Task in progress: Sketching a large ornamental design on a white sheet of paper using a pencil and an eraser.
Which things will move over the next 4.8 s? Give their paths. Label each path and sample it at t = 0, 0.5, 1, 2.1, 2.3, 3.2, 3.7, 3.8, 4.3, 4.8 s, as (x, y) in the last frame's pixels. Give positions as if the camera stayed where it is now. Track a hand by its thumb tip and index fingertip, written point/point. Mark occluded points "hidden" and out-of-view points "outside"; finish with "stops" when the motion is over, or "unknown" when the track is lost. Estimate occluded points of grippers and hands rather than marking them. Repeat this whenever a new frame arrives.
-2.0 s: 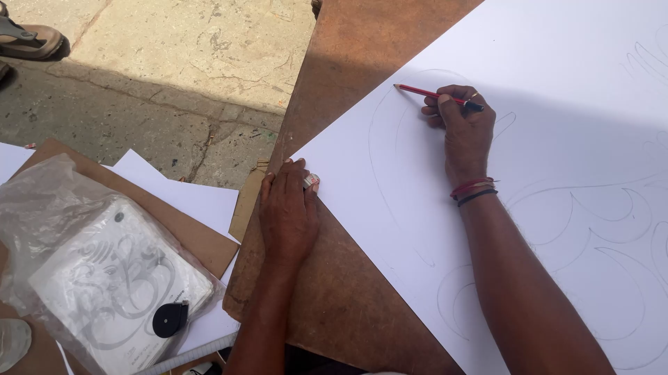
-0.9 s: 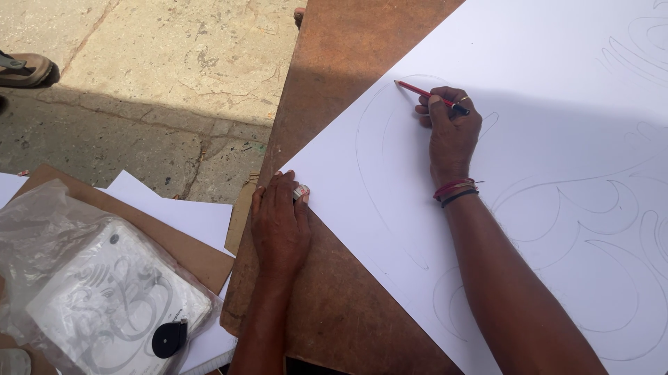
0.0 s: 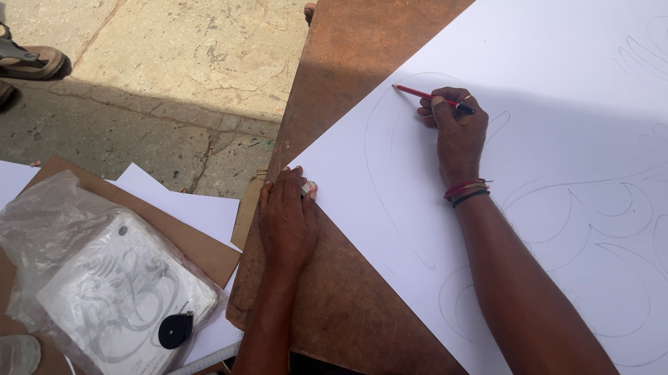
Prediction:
red pencil with black end: (433, 99) (427, 103) (426, 105) (422, 113) (427, 109) (422, 112) (422, 112) (422, 112) (420, 116) (418, 128)
right hand: (440, 97)/(433, 96) (433, 101)/(426, 100) (432, 102)/(425, 101) (432, 106)/(426, 107) (437, 106)/(426, 104) (432, 108)/(421, 109) (433, 107)/(423, 107) (431, 107)/(422, 107) (430, 111)/(419, 114) (428, 121)/(418, 127)

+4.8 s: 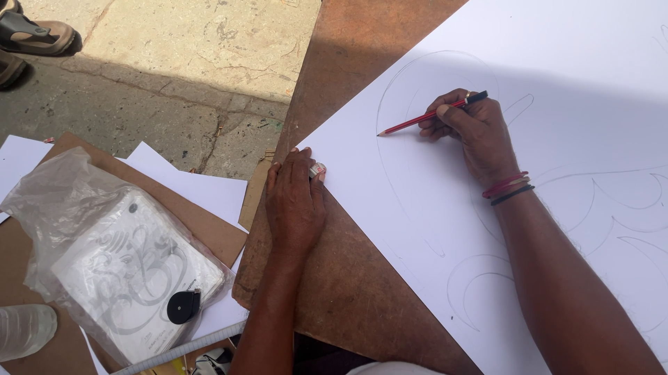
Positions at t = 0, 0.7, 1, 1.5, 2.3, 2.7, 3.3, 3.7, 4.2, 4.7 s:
red pencil with black end: (432, 115) (509, 158) (461, 146) (454, 126) (454, 124) (458, 119) stops
small white eraser in printed sleeve: (316, 170) (305, 180) (308, 183) stops
left hand: (317, 173)/(310, 155) (307, 182)/(298, 163) (311, 186)/(299, 165) (310, 188)/(298, 168) stops
right hand: (443, 106)/(432, 113) (512, 154)/(507, 152) (464, 145)/(453, 142) (456, 123)/(447, 124) (457, 120)/(446, 121) (460, 115)/(450, 116) (460, 113)/(451, 113) (465, 110)/(456, 109) (466, 109)/(457, 108) (461, 113)/(452, 112)

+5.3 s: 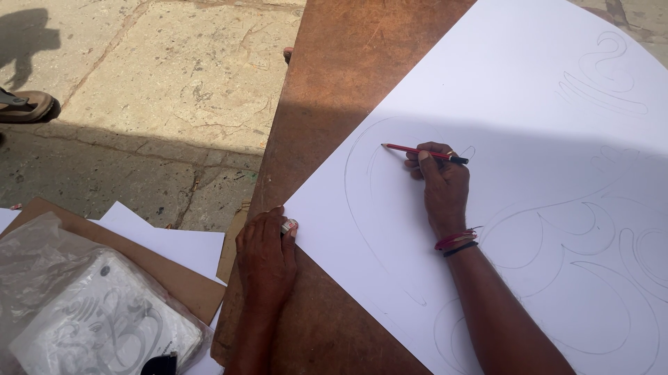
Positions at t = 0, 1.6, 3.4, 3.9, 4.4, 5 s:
red pencil with black end: (425, 153) (430, 155) hidden hidden hidden (445, 159)
small white eraser in printed sleeve: (288, 226) (288, 225) (314, 217) (315, 217) (316, 214) (304, 216)
left hand: (292, 228)/(280, 210) (292, 226)/(281, 209) (319, 221)/(306, 207) (318, 221)/(306, 208) (318, 218)/(306, 203) (305, 218)/(293, 199)

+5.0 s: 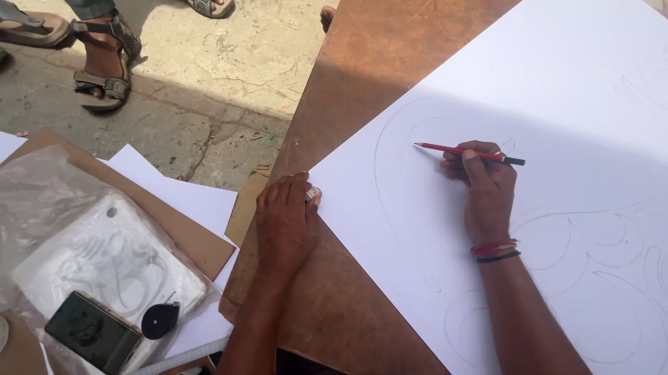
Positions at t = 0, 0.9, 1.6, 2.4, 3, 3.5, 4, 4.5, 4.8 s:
red pencil with black end: (470, 153) (464, 136) (463, 138) (452, 148) (452, 155) (449, 164) (449, 173) (449, 173) (452, 185)
right hand: (472, 152)/(463, 150) (463, 132)/(454, 131) (463, 133)/(454, 132) (452, 145)/(442, 146) (451, 151)/(439, 158) (449, 160)/(438, 165) (449, 166)/(439, 171) (449, 172)/(439, 176) (449, 180)/(441, 187)

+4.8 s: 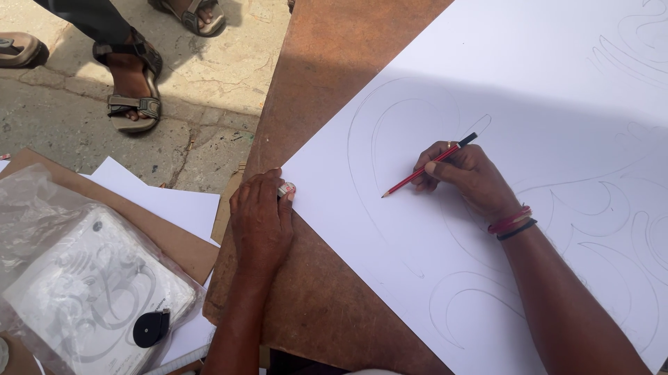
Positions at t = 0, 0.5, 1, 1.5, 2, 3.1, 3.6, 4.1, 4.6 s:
red pencil with black end: (430, 166) (432, 170) (438, 178) (446, 196) (449, 204) (424, 151) (426, 156) (432, 173) (443, 193)
right hand: (426, 161)/(420, 169) (430, 170)/(421, 178) (436, 180)/(428, 187) (442, 193)/(435, 200) (448, 204)/(441, 210) (422, 148)/(411, 152) (425, 154)/(415, 160) (432, 172)/(422, 174) (442, 192)/(433, 194)

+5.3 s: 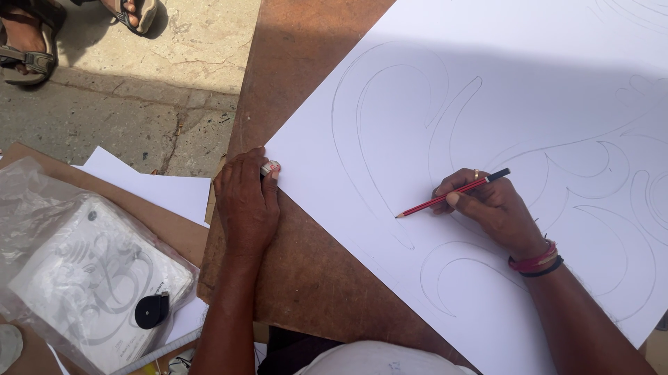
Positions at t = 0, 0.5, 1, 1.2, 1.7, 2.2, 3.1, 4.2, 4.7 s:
red pencil with black end: (452, 195) (465, 211) (473, 222) (474, 224) (441, 196) (440, 200) (431, 196) (423, 185) (420, 183)
left hand: (273, 171)/(263, 153) (273, 171)/(263, 154) (274, 170)/(265, 155) (275, 169)/(265, 155) (272, 169)/(261, 152) (267, 160)/(256, 144) stops
right hand: (449, 194)/(440, 198) (462, 211)/(453, 215) (470, 223)/(460, 225) (471, 226)/(461, 228) (439, 197)/(430, 200) (436, 202)/(431, 206) (427, 200)/(421, 202) (420, 189)/(414, 191) (416, 182)/(410, 185)

